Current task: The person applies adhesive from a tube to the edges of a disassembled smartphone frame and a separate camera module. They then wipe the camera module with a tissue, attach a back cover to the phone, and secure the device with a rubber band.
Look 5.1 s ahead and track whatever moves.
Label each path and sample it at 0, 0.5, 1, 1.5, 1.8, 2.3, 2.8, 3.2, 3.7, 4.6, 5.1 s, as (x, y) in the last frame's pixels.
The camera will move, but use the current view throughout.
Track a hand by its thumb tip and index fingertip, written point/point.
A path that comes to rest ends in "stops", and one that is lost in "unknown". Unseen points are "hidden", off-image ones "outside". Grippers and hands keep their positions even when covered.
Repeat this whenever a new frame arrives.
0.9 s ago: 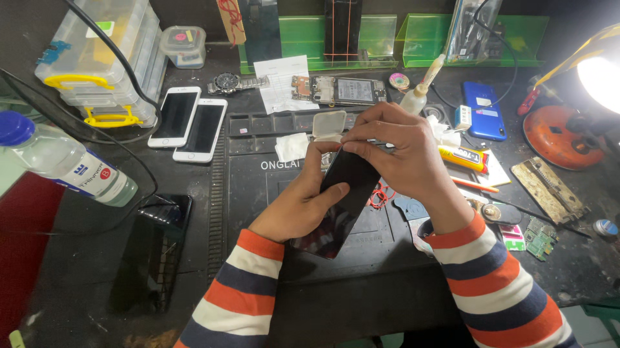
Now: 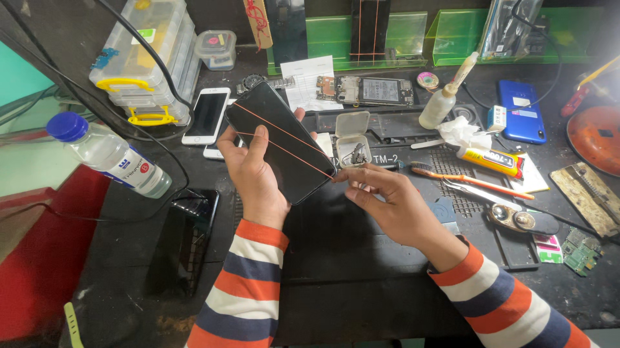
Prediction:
smartphone with iridescent blue back: (281, 143) (306, 146) (317, 157) (327, 165) (366, 201) (368, 201) (319, 168) (274, 163) (279, 158) (339, 141) (338, 150)
red rubber band: (286, 142) (305, 144) (319, 157) (330, 168) (363, 199) (367, 200) (317, 164) (272, 163) (278, 158) (337, 142) (336, 151)
red rubber band: hidden hidden (404, 177) (425, 181) (412, 142) (388, 148) (327, 159) (277, 167) (280, 156) (339, 139) (336, 148)
left hand: (272, 116)/(242, 109) (304, 124)/(275, 115) (316, 136)/(309, 121) (323, 142)/(321, 104) (340, 145)/(386, 135) (346, 147)/(399, 177) (271, 139)/(326, 126) (212, 156)/(247, 128) (224, 145)/(254, 126) (315, 138)/(312, 114) (337, 159)/(302, 104)
right hand: (348, 190)/(334, 177) (371, 165)/(355, 171) (426, 166)/(421, 158) (434, 175)/(430, 177) (418, 133)/(422, 139) (402, 150)/(404, 150) (349, 197)/(339, 199) (331, 222)/(319, 221) (335, 216)/(334, 183) (376, 180)/(364, 172) (359, 199)/(363, 157)

